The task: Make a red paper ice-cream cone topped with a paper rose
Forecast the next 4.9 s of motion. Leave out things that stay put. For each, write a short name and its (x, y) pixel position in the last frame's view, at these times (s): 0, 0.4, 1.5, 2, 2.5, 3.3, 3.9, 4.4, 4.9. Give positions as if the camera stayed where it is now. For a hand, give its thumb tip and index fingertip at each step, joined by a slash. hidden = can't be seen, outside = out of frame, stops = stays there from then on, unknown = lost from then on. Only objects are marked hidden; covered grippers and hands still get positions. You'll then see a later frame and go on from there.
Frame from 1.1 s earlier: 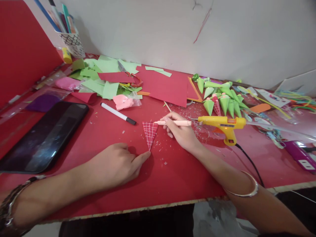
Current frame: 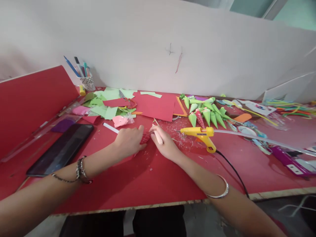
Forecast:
peach marker pen: (157, 136) (163, 132) (156, 137) (155, 141) (153, 144) (154, 141) (157, 136) (160, 134) (154, 144)
left hand: (146, 143)/(141, 133) (136, 133)/(139, 123) (129, 164)/(138, 153) (128, 161)/(137, 154) stops
right hand: (153, 135)/(150, 133) (156, 130)/(156, 128) (150, 134)/(147, 139) (147, 138)/(148, 144) (145, 143)/(147, 147) (147, 139)/(148, 145) (150, 134)/(151, 139) (152, 130)/(153, 133) (146, 141)/(147, 148)

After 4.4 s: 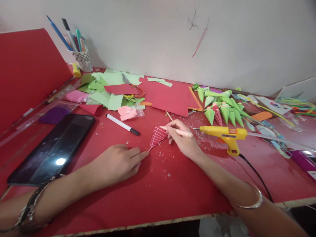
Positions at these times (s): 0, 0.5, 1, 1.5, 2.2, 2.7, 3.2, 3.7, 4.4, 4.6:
peach marker pen: (177, 132) (173, 145) (172, 144) (176, 137) (182, 130) (173, 143) (175, 139) (178, 134) (186, 130) (187, 129)
right hand: (168, 127)/(168, 130) (163, 141)/(163, 148) (162, 140)/(163, 148) (167, 133)/(166, 141) (173, 124)/(172, 129) (164, 139)/(163, 147) (167, 135)/(167, 143) (171, 129)/(170, 136) (178, 124)/(176, 129) (180, 122)/(178, 127)

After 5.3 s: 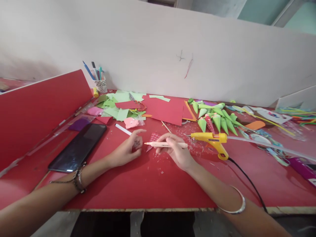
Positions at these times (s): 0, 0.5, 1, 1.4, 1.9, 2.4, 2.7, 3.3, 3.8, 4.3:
peach marker pen: (166, 144) (160, 148) (159, 157) (159, 164) (159, 171) (137, 122) (137, 127) (148, 128) (147, 127) (137, 120)
left hand: (140, 148)/(147, 132) (142, 153)/(151, 139) (146, 157)/(151, 146) (146, 167)/(151, 155) (146, 158)/(151, 155) (127, 130)/(130, 123) (130, 135)/(137, 126) (154, 142)/(153, 131) (153, 138)/(155, 124) (141, 130)/(139, 123)
right hand: (166, 139)/(159, 143) (156, 144)/(151, 148) (151, 154)/(144, 156) (151, 162)/(156, 171) (147, 167)/(150, 172) (152, 155)/(161, 160) (153, 154)/(162, 159) (155, 152)/(162, 159) (157, 151)/(162, 158) (159, 141)/(160, 146)

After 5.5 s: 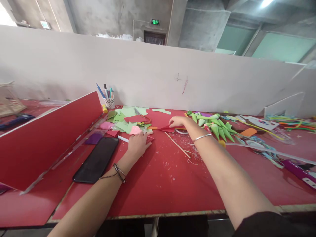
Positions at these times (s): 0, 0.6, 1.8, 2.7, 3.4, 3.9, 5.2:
red paper sheet: (162, 120) (170, 148) (171, 180) (188, 156) (163, 165) hidden (169, 155)
left hand: (150, 143)/(146, 136) (147, 130)/(148, 129) (155, 196)/(160, 165) (151, 154)/(155, 147) (147, 146)/(159, 147) unknown
right hand: (171, 127)/(169, 125) (185, 163)/(181, 168) (193, 186)/(178, 180) (209, 154)/(202, 151) (189, 182)/(167, 163) (178, 162)/(183, 134) (177, 140)/(172, 145)

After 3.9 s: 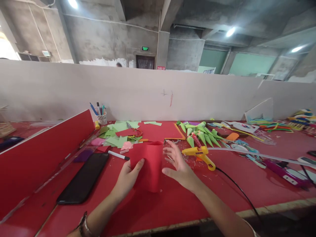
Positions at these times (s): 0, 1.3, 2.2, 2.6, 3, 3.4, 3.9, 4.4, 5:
red paper sheet: hidden (155, 165) (155, 168) (154, 170) (153, 175) (149, 178) (152, 183) (153, 181) (154, 187)
right hand: (162, 170)/(167, 143) (162, 149)/(159, 155) (167, 148)/(167, 160) (168, 148)/(165, 157) (165, 150)/(162, 162) (160, 155)/(160, 167) (163, 158)/(165, 172) (162, 170)/(161, 182) (166, 169)/(162, 183)

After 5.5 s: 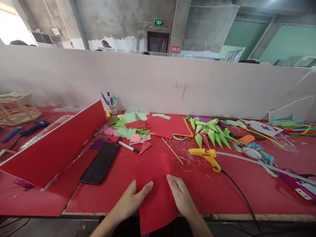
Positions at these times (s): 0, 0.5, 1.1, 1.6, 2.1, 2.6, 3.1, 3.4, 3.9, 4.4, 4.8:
red paper sheet: (156, 192) (157, 192) (160, 210) (163, 211) (159, 195) (159, 195) (159, 193) (160, 194) (159, 202) (157, 193) (161, 196)
left hand: (151, 180)/(152, 180) (151, 173)/(153, 177) (150, 181)/(151, 172) (153, 180)/(141, 192) (142, 180)/(130, 189) (150, 177)/(147, 180) (130, 170)/(129, 177) (143, 174)/(144, 179) (152, 180)/(145, 191) (138, 176)/(131, 187) (153, 177)/(151, 183)
right hand: (168, 175)/(163, 186) (167, 174)/(163, 181) (159, 182)/(164, 194) (163, 178)/(163, 185) (186, 164)/(185, 170) (156, 174)/(161, 178) (168, 172)/(172, 177) (168, 173)/(170, 178) (162, 177)/(163, 184) (182, 170)/(181, 176) (170, 179)/(172, 182)

